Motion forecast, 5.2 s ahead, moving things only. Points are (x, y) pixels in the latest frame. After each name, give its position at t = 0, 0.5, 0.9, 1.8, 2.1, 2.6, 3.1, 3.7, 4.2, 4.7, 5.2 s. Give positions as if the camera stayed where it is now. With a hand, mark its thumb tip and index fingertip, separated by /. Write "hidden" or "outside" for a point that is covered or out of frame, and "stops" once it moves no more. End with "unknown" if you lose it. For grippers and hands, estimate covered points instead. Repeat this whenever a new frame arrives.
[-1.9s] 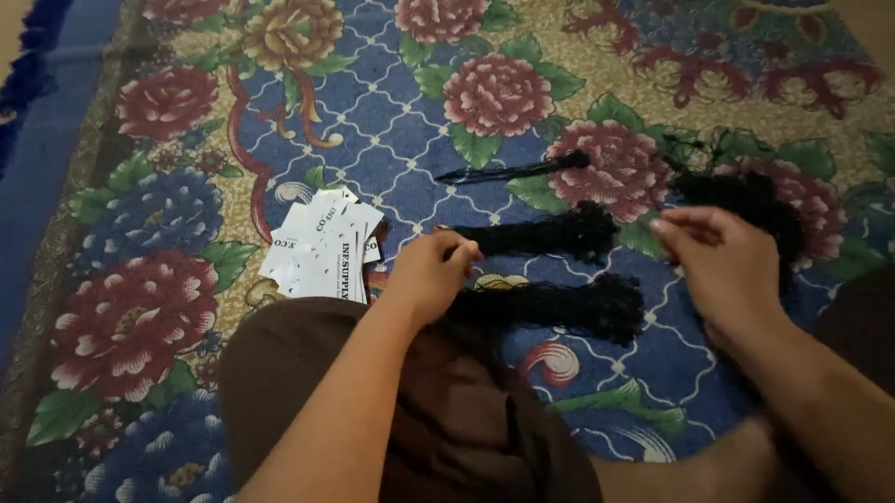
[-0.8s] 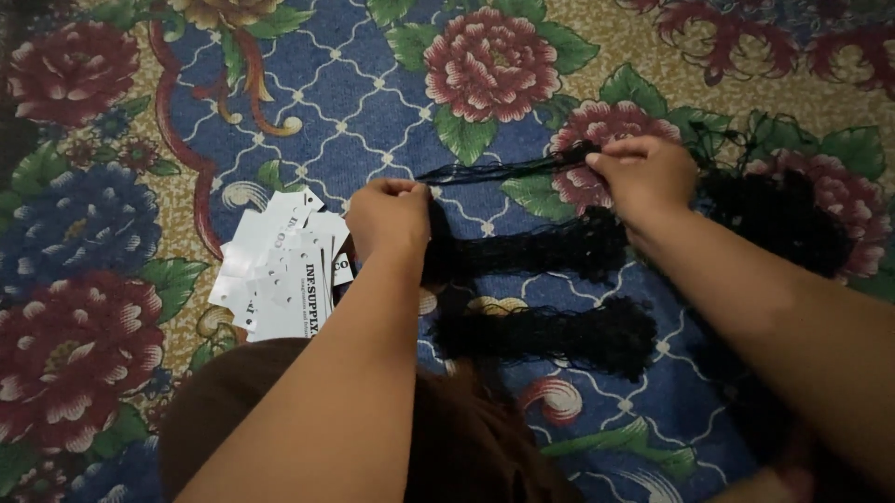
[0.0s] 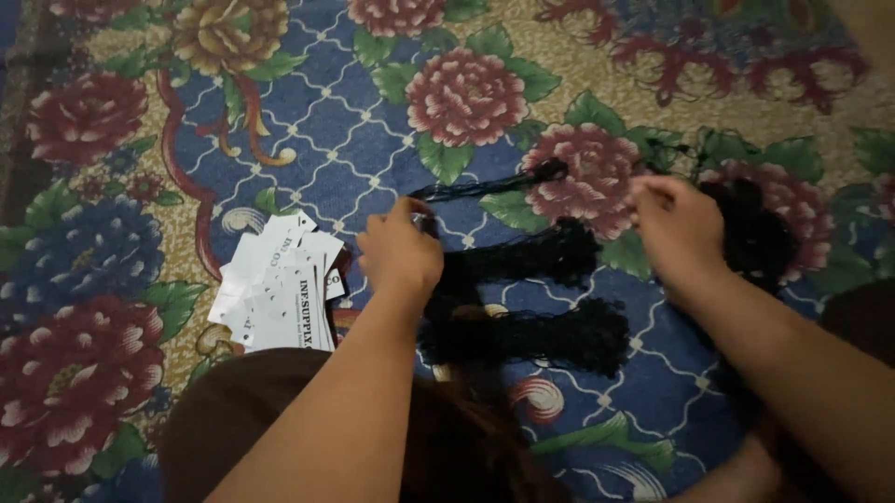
black tag string: hidden hidden (666, 297) (607, 365) (630, 354) (635, 325) (595, 351) (555, 381) (568, 346) (568, 252) (504, 176)
left hand: (421, 233)/(427, 218) (417, 269)/(420, 236) (425, 302)/(424, 270) (598, 384)/(603, 366) (611, 377)/(615, 369) (510, 340)/(504, 329) (546, 399)/(546, 345) (544, 399)/(546, 395) (532, 372)/(537, 365) (472, 290)/(473, 286) (417, 203)/(416, 203)
right hand: (635, 196)/(632, 187) (743, 273)/(727, 259) (675, 305)/(675, 294) (617, 381)/(613, 363) (649, 347)/(650, 341) (773, 316)/(747, 307) (621, 366)/(617, 352) (570, 384)/(557, 379) (612, 335)/(593, 336) (665, 229)/(651, 231) (595, 162)/(594, 172)

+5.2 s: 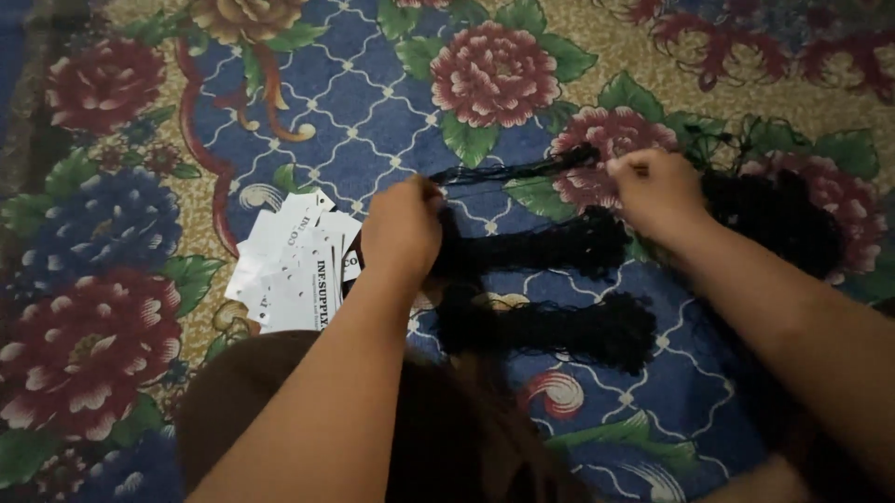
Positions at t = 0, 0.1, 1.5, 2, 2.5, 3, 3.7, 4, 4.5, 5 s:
left hand: (434, 204)/(433, 204) (429, 200)/(430, 199) (433, 238)/(416, 231) (425, 268)/(417, 254) (436, 296)/(433, 272) (437, 303)/(434, 277) (435, 308)/(434, 281) stops
right hand: (617, 164)/(616, 174) (605, 168)/(605, 177) (647, 180)/(650, 175) (759, 291)/(751, 271) (731, 314)/(722, 293) (764, 263)/(763, 250) (746, 286)/(753, 288) (766, 273)/(768, 276) (782, 279)/(781, 260) (798, 258)/(798, 230)

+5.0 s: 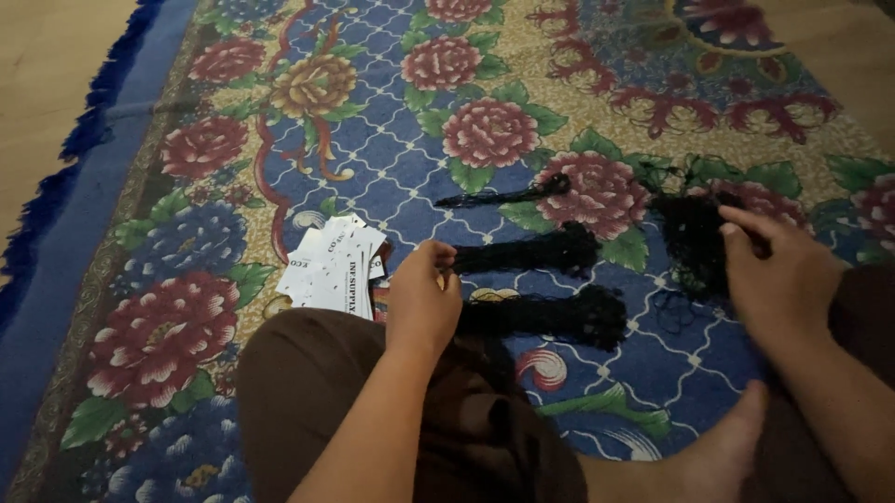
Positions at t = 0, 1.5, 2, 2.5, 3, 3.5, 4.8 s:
black tag string: (716, 224) (629, 295) (609, 286) (600, 274) (535, 222) (513, 193) (505, 183)
left hand: (450, 279)/(449, 257) (619, 299)/(632, 308) (602, 294)/(601, 314) (547, 282)/(553, 295) (448, 235)/(456, 244) (442, 211)/(441, 212) (446, 196)/(437, 201)
right hand: (736, 233)/(734, 213) (642, 297)/(638, 284) (624, 299)/(614, 287) (651, 279)/(642, 280) (623, 216)/(624, 221) (586, 185)/(587, 189) (570, 179)/(579, 181)

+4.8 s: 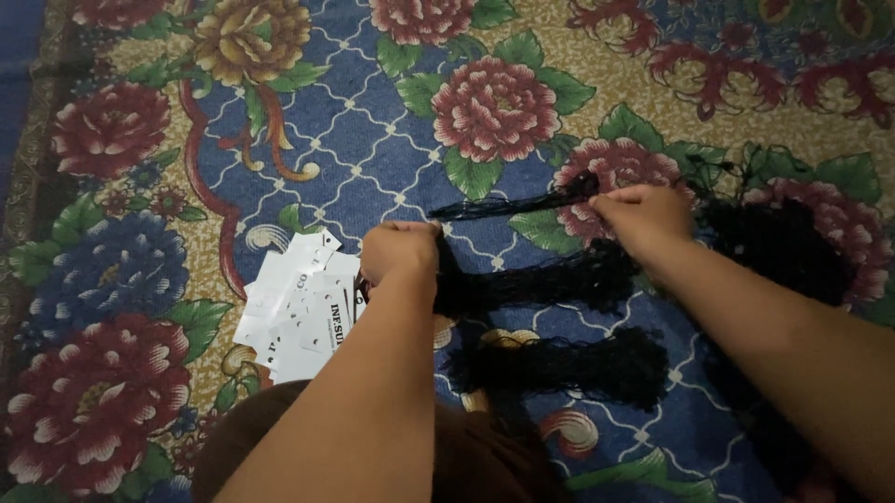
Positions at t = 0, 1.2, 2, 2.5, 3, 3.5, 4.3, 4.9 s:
black tag string: hidden hidden hidden hidden hidden hidden (756, 284) (792, 318)
left hand: (441, 231)/(429, 239) (464, 333)/(453, 307) (448, 360)/(436, 330) (467, 384)/(454, 351) (448, 368)/(441, 339) (461, 361)/(444, 332) (464, 364)/(439, 325) (471, 368)/(445, 327)
right hand: (598, 209)/(607, 206) (704, 352)/(676, 324) (728, 377)/(720, 348) (756, 357)/(736, 334) (791, 347)/(770, 318) (761, 276)/(761, 269) (775, 282)/(791, 288) (815, 318)/(835, 318)

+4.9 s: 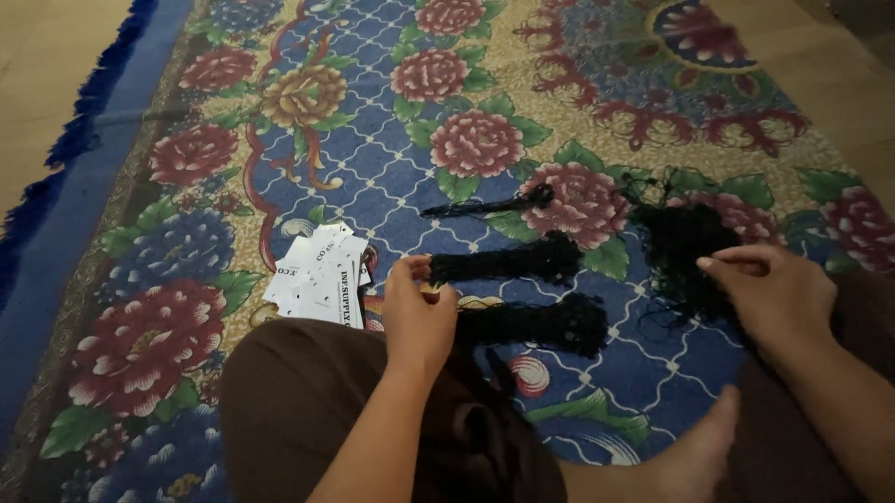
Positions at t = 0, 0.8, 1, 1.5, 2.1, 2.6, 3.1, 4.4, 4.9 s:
black tag string: (696, 272) (563, 341) (571, 333) (576, 288) (570, 337) (572, 328) (566, 263) (496, 195) (499, 194)
left hand: (444, 291)/(427, 262) (566, 354)/(567, 352) (559, 340)/(565, 344) (486, 303)/(496, 304) (566, 358)/(561, 319) (552, 342)/(554, 343) (489, 279)/(485, 284) (436, 205)/(427, 212) (436, 205)/(420, 215)
right hand: (709, 268)/(728, 271) (574, 353)/(567, 342) (591, 338)/(585, 327) (669, 282)/(670, 272) (584, 345)/(572, 332) (594, 332)/(587, 322) (644, 255)/(640, 247) (560, 192)/(566, 186) (566, 188)/(574, 185)

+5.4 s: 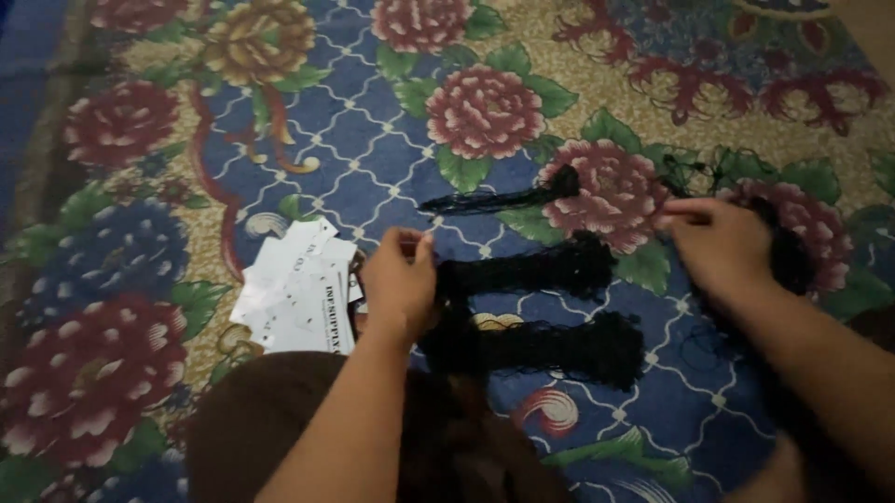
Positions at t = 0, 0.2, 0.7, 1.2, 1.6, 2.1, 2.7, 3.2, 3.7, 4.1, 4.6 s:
black tag string: hidden (682, 215) (715, 269) (657, 355) (661, 341) (611, 327) (574, 373) (600, 306) (540, 215) (519, 196) (519, 182)
left hand: (425, 242)/(420, 245) (431, 261)/(422, 261) (474, 285)/(465, 277) (664, 379)/(674, 351) (614, 369)/(615, 353) (504, 341)/(499, 326) (574, 394)/(575, 377) (529, 332)/(521, 324) (446, 239)/(444, 240) (437, 215)/(436, 213) (431, 204)/(432, 208)
right hand: (668, 226)/(671, 217) (689, 224)/(690, 212) (726, 266)/(738, 255) (672, 371)/(670, 354) (704, 343)/(701, 328) (729, 330)/(715, 315) (580, 376)/(575, 358) (676, 302)/(669, 291) (635, 203)/(632, 202) (603, 188)/(604, 186) (597, 177)/(602, 170)

